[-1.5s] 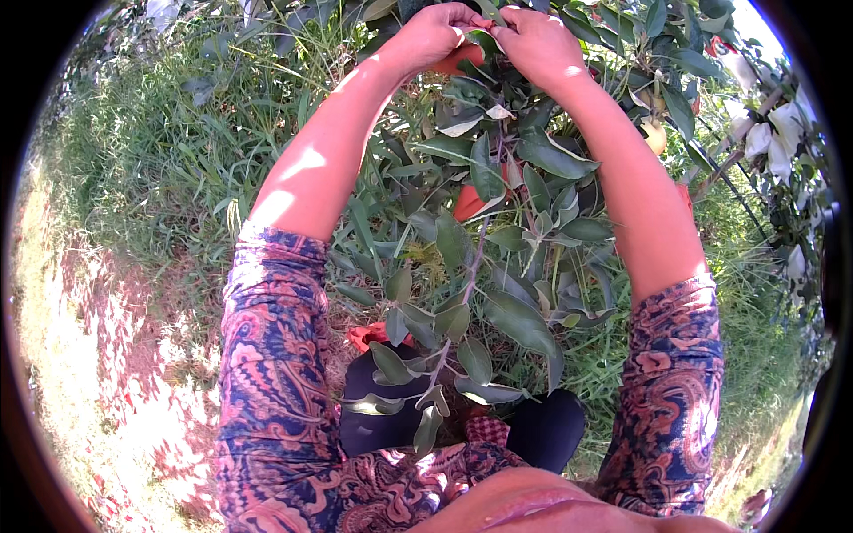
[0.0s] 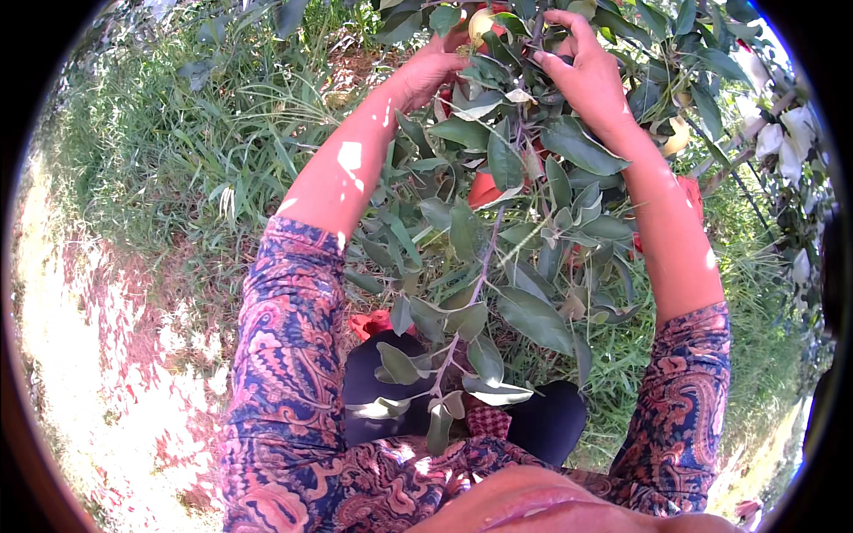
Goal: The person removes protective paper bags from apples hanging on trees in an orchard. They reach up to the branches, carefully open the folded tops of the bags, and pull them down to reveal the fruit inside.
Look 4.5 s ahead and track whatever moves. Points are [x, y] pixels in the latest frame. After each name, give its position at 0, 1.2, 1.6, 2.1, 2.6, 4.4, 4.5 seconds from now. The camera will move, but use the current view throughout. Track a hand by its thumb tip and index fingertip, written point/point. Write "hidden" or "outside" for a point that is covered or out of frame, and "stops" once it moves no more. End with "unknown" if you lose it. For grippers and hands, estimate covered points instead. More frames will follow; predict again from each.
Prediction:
red paper fruit bag: hidden [551, 127] [542, 154] [556, 137] [544, 135] [574, 229] [574, 229]
red paper fruit bag: [486, 191] [486, 191] hidden hidden hidden [492, 143] [491, 135]
left hand: [478, 65]/[469, 29] [482, 235]/[474, 209] [519, 165]/[543, 143] [498, 109]/[481, 92] [485, 99]/[479, 94] [485, 199]/[479, 143] [480, 199]/[474, 141]
right hand: [539, 54]/[549, 31] [524, 110]/[511, 97] [512, 113]/[508, 102] [513, 90]/[506, 93] [516, 106]/[508, 97] [523, 139]/[507, 113] [516, 146]/[494, 113]

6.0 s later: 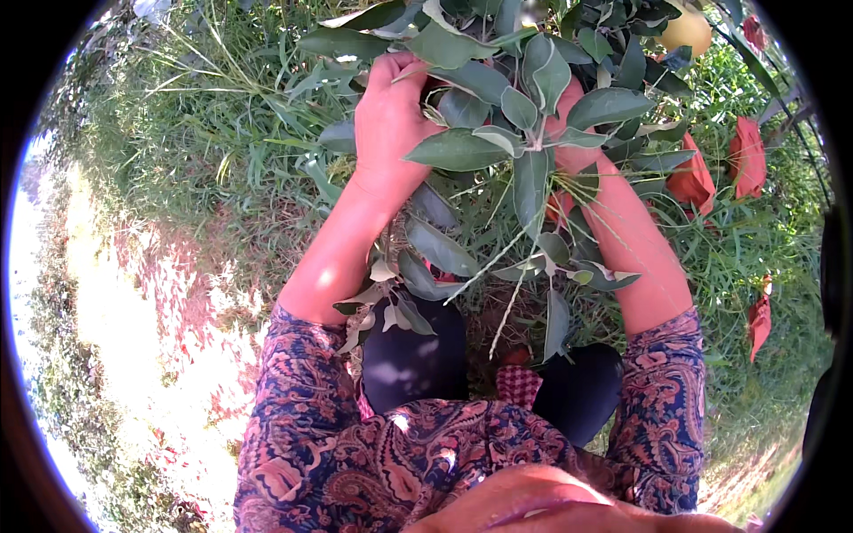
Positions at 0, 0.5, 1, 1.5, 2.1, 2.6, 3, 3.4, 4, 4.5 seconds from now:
red paper fruit bag: [477, 100] [490, 119] [477, 128] [480, 121] [496, 105] [488, 120] [551, 89] [477, 206] [400, 303] [400, 303]
left hand: [466, 113]/[444, 69] [447, 80]/[457, 59] [467, 99]/[460, 63] [450, 105]/[433, 69] [461, 79]/[449, 35] [471, 92]/[482, 63] [428, 83]/[428, 51] [459, 146]/[442, 74] [259, 434]/[289, 388] [222, 452]/[247, 421]
right hand: [503, 88]/[493, 58] [519, 90]/[493, 68] [513, 98]/[487, 81] [495, 82]/[482, 66] [529, 83]/[519, 61] [515, 84]/[507, 63] [583, 77]/[577, 66] [489, 189]/[482, 180] [555, 455]/[555, 450] outside

